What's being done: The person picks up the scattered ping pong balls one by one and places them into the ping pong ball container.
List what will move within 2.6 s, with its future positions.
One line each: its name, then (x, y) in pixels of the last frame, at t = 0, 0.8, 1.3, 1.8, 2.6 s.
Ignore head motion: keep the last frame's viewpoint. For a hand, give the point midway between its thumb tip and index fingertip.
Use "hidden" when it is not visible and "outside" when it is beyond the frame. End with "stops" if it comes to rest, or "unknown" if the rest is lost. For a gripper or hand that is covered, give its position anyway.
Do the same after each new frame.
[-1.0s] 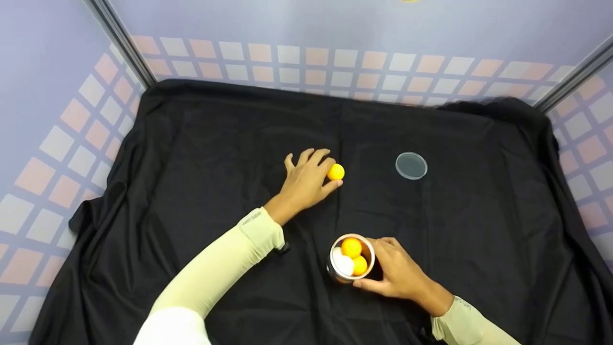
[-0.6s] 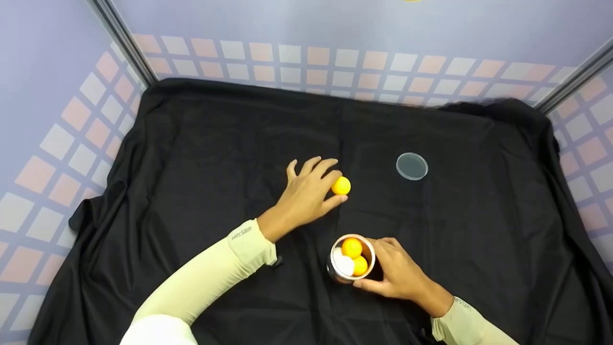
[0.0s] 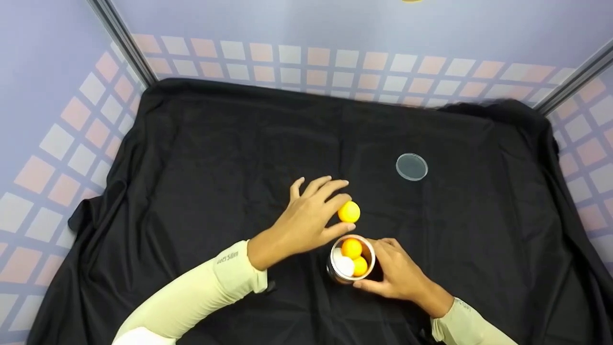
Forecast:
yellow ping pong ball: (349, 212) (362, 246) (363, 254) (356, 251) hidden
left hand: (347, 209) (361, 242) (361, 252) (355, 250) unknown

